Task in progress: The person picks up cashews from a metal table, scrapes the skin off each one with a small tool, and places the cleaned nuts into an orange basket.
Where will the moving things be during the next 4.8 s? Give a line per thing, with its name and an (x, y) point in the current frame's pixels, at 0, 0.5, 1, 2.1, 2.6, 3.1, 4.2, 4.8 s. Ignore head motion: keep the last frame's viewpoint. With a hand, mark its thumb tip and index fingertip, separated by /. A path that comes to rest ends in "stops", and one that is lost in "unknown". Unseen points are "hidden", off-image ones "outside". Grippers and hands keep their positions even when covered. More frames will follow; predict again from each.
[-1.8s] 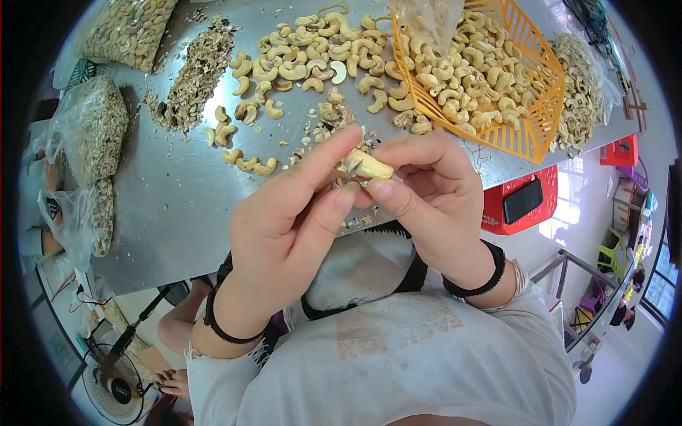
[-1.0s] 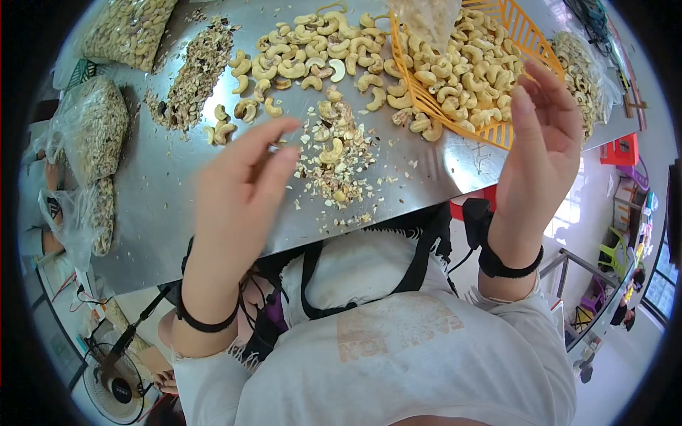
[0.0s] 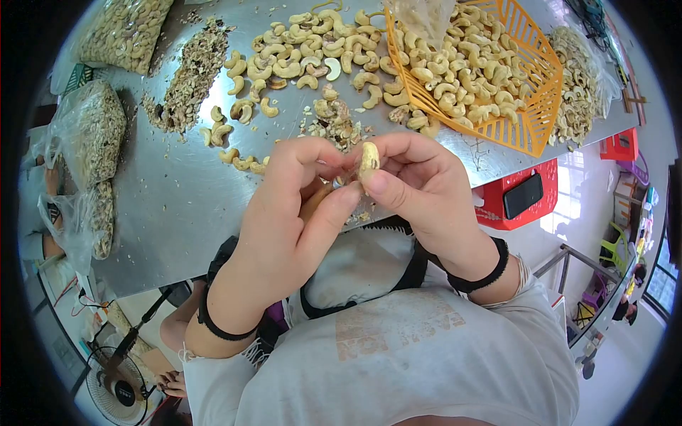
small wooden-handled scraping knife: (328, 190) (347, 198) (346, 208) (352, 216) (340, 202) hidden hidden (319, 173)
whole cashew: (369, 161) (373, 173) (371, 183) (373, 206) (370, 192) (375, 166) (375, 169) (356, 176)
left hand: (349, 197)/(337, 157) (349, 212)/(368, 147) (352, 221)/(371, 154) (349, 227)/(382, 171) (343, 216)/(362, 156) (334, 187)/(348, 138) (340, 187)/(358, 143) (343, 174)/(353, 159)
right hand: (367, 180)/(361, 154) (376, 194)/(378, 170) (370, 212)/(380, 188) (373, 226)/(383, 201) (384, 209)/(375, 186) (396, 161)/(367, 166) (390, 176)/(381, 171) (357, 196)/(367, 172)

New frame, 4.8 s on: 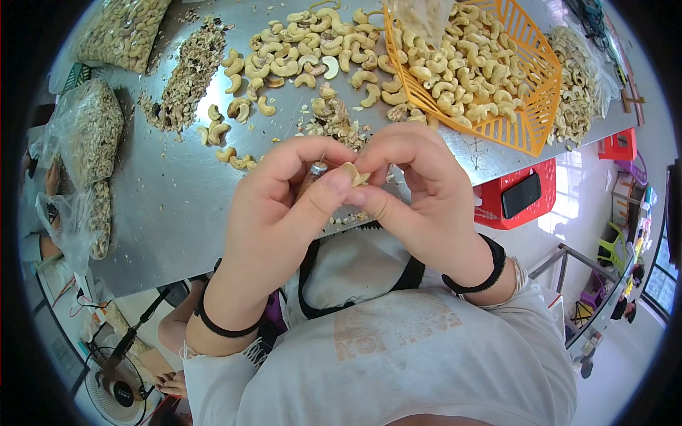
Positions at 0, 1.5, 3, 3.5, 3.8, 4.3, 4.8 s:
small wooden-handled scraping knife: (317, 171) (318, 183) (331, 58) (340, 121) (274, 53) (283, 64) (292, 76)
whole cashew: (354, 175) (384, 181) hidden hidden hidden hidden hidden
left hand: (341, 172)/(350, 158) (361, 216)/(367, 175) (335, 69)/(330, 49) (374, 141)/(356, 129) (299, 51)/(289, 41) (327, 56)/(316, 44) (312, 82)/(301, 74)
right hand: (354, 195)/(365, 171) (391, 208)/(385, 170) (415, 163)/(413, 141) (394, 117)/(350, 132) (382, 132)/(363, 152) (391, 156)/(371, 178) (502, 335)/(471, 362)

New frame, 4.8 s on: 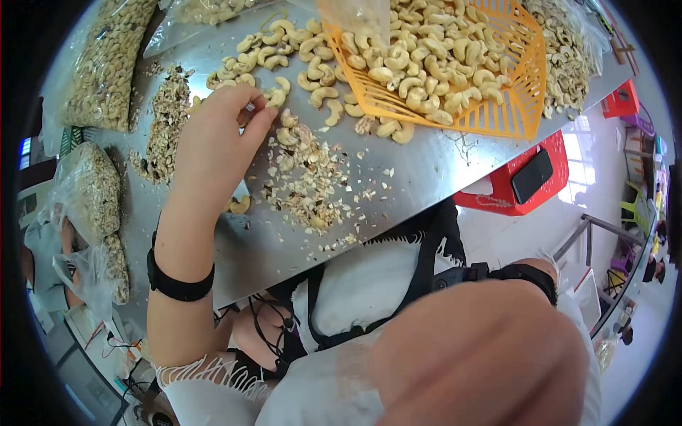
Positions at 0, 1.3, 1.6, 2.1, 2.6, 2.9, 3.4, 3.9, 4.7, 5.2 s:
small wooden-handled scraping knife: (246, 114) (235, 112) (243, 98) (215, 93) (231, 117) (224, 116) (222, 127) (281, 203) (200, 183) (217, 209)
handful of split cashew pieces: hidden (419, 358) (384, 269) (350, 186) (334, 203) (355, 188) (354, 192) (450, 185) hidden hidden
left hand: (267, 115)/(256, 110) (254, 117)/(241, 111) (259, 96)/(251, 80) (245, 94)/(238, 90) (243, 121)/(235, 105) (241, 121)/(233, 109) (239, 128)/(228, 118) (360, 206)/(354, 165) (232, 166)/(233, 156) (233, 209)/(222, 197)
right hand: (432, 414)/outside (362, 383)/(324, 399) (325, 297)/(297, 288) (326, 188)/(306, 197) (328, 162)/(312, 194) (351, 148)/(335, 177) (347, 157)/(334, 184) (437, 131)/(417, 167) (599, 52)/(585, 36) (481, 125)/(456, 115)

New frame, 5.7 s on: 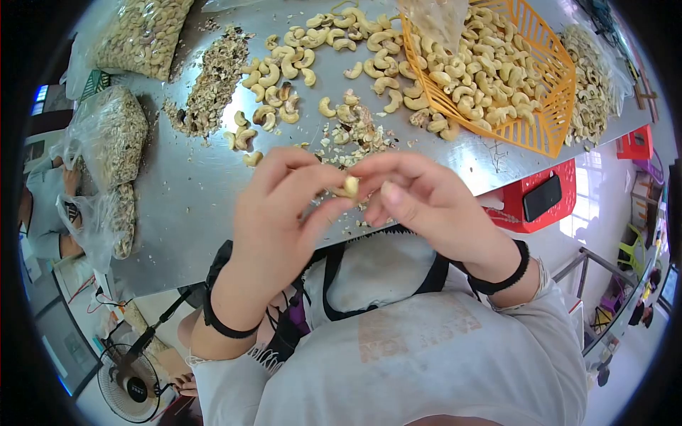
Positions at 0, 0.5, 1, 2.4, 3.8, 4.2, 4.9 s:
small wooden-handled scraping knife: (315, 200) (337, 204) (348, 195) (332, 194) (304, 169) (332, 220) (345, 217)
whole cashew: (350, 186) (378, 196) (381, 187) (379, 189) hidden hidden hidden
whole cashew: (273, 164) (273, 164) (273, 164) (273, 164) (324, 159) (364, 203) (381, 198)
left hand: (342, 200)/(335, 178) (345, 219)/(350, 163) (347, 216)/(361, 161) (367, 205)/(374, 182) (321, 174)/(315, 158) (354, 209)/(359, 194) (336, 202)/(345, 166)
right hand: (381, 195)/(360, 176) (386, 219)/(378, 169) (400, 200)/(383, 158) (390, 204)/(391, 170) (373, 200)/(370, 171) (369, 199)/(353, 188) (375, 226)/(374, 178)

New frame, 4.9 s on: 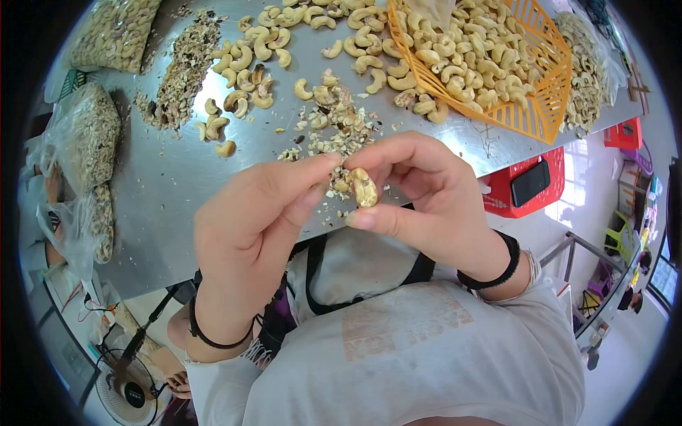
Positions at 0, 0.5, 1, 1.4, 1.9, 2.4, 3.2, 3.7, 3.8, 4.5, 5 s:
small wooden-handled scraping knife: (323, 212) (334, 209) (336, 220) (338, 223) (333, 193) (316, 187) (228, 155) (198, 144) (208, 157) (284, 208) (308, 197)
whole cashew: (363, 189) (365, 195) (364, 214) (358, 205) (358, 180) (358, 168) (382, 159) hidden hidden hidden hidden
cashew with reddish skin patch: (215, 128) (215, 128) (215, 128) (215, 128) (215, 128) (215, 128) (215, 128) (212, 129) (220, 138) (324, 206) (347, 187)
left hand: (312, 195)/(321, 154) (340, 225)/(335, 146) (338, 234)/(354, 162) (327, 210)/(355, 160) (326, 211)/(330, 142) (313, 199)/(321, 140) (305, 186)/(332, 145) (219, 144)/(207, 127) (228, 146)/(212, 134) (334, 230)/(315, 195) (322, 203)/(330, 160)
right hand: (358, 221)/(355, 166) (359, 225)/(361, 174) (353, 243)/(363, 201) (348, 241)/(352, 185) (358, 214)/(348, 158) (378, 177)/(346, 162) (402, 150)/(380, 166) (546, 85)/(547, 64) (530, 96)/(528, 73) (343, 206)/(320, 179) (359, 212)/(330, 176)

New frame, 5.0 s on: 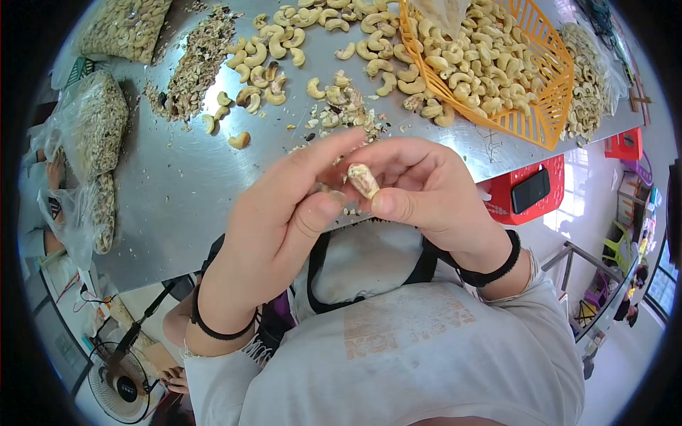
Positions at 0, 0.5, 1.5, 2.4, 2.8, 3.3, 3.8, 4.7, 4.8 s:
small wooden-handled scraping knife: (323, 190) (324, 176) (353, 206) (330, 171) (321, 158) (346, 176) (331, 165) (334, 173) (340, 175)
cashew with reddish skin patch: (362, 180) (378, 165) (379, 181) (366, 169) (364, 151) (369, 153) (365, 155) (364, 166) (366, 165)
left hand: (337, 195)/(345, 155) (316, 184)/(331, 156) (347, 226)/(355, 140) (332, 193)/(354, 142) (319, 183)/(321, 135) (346, 191)/(352, 129) (333, 186)/(337, 130) (339, 204)/(346, 143) (340, 190)/(352, 135)
right hand: (374, 204)/(345, 170) (372, 202)/(365, 141) (376, 218)/(365, 158) (352, 202)/(354, 144) (361, 173)/(354, 130) (388, 159)/(343, 133) (400, 154)/(342, 142) (378, 187)/(349, 145) (380, 188)/(350, 143)

